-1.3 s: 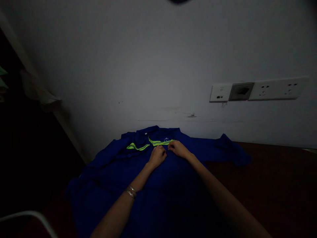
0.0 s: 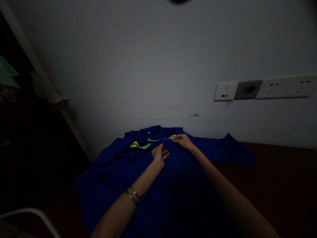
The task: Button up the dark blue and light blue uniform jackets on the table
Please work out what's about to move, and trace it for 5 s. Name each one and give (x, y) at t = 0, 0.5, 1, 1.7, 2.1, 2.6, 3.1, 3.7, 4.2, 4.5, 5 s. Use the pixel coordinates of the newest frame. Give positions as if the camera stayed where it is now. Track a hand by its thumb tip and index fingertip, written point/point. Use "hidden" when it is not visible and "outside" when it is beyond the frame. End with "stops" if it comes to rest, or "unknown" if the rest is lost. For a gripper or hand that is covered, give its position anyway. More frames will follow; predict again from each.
left hand: (163, 144)/(163, 145) (167, 144)/(164, 146) (170, 146)/(167, 148) (169, 146)/(165, 149) (168, 146)/(165, 149) (165, 146)/(162, 136) (164, 141)/(165, 139) (162, 142)/(165, 137) (167, 145)/(168, 145) stops

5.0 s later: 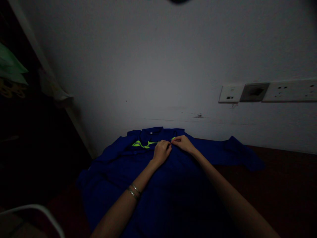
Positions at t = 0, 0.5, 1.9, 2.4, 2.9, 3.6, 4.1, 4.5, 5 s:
dark blue uniform jacket with neon stripes: (160, 176) (160, 176) (161, 176) (159, 177) (153, 181) (152, 189) (154, 186) (154, 185) (155, 183)
left hand: (170, 146)/(172, 145) (170, 146)/(171, 147) (172, 150)/(173, 150) (155, 157)/(156, 157) (138, 182)/(142, 178) (128, 205)/(139, 202) (146, 162)/(147, 163) (151, 160)/(151, 163) (152, 160)/(149, 163)
right hand: (173, 142)/(171, 143) (173, 143)/(171, 144) (177, 138)/(176, 139) (173, 141)/(169, 137) (149, 182)/(151, 178) (156, 208)/(150, 198) (157, 206)/(150, 197) (157, 193)/(152, 191) (156, 161)/(153, 161)

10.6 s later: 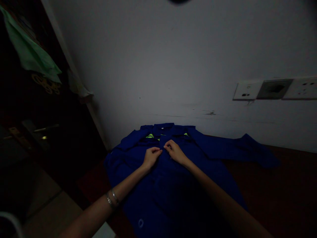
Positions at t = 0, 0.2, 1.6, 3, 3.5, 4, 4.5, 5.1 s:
left hand: (163, 151)/(162, 151) (163, 151)/(162, 152) (162, 149)/(166, 146) (162, 149)/(163, 150) (162, 149)/(163, 150) (153, 144)/(153, 145) (162, 164)/(161, 161) (161, 171)/(158, 166)
right hand: (165, 146)/(165, 148) (165, 146)/(165, 148) (165, 148)/(164, 149) (166, 149)/(164, 150) (167, 148)/(165, 150) (175, 144)/(173, 146) (174, 140)/(172, 141) (166, 165)/(163, 166)

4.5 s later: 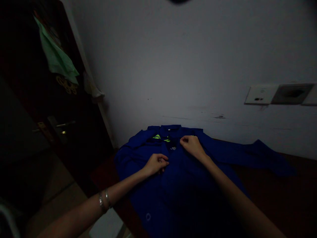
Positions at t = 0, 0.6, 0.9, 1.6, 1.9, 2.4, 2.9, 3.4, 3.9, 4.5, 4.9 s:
left hand: (169, 163)/(168, 161) (168, 170)/(166, 165) (167, 170)/(164, 167) (167, 166)/(163, 163) (168, 163)/(165, 162) (169, 162)/(166, 164) (167, 163)/(165, 165) (166, 164)/(164, 166) (167, 164)/(164, 166) (169, 171)/(172, 170) (163, 162)/(164, 162)
right hand: (182, 140)/(179, 142) (174, 164)/(170, 165) (172, 169)/(168, 165) (171, 162)/(168, 161) (169, 158)/(167, 158) (169, 159)/(167, 158) (170, 161)/(168, 160) (170, 159)/(167, 160) (169, 162)/(165, 162) (168, 162)/(165, 165) (170, 158)/(168, 160)

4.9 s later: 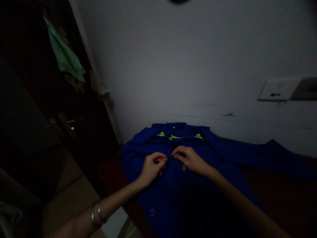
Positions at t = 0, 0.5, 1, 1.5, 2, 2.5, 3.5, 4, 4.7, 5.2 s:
left hand: (168, 159)/(168, 159) (173, 161)/(170, 161) (172, 160)/(171, 161) (172, 160)/(171, 163) (171, 161)/(170, 164) (173, 161)/(174, 163) (171, 158)/(174, 159) (170, 160)/(174, 160) (164, 150)/(163, 151) (173, 171)/(173, 168)
right hand: (174, 155)/(173, 157) (174, 155)/(171, 154) (174, 154)/(172, 154) (173, 155)/(172, 153) (174, 158)/(171, 158) (173, 157)/(170, 158) (175, 156)/(174, 156) (176, 157)/(175, 157) (186, 146)/(184, 146) (188, 143)/(186, 143)

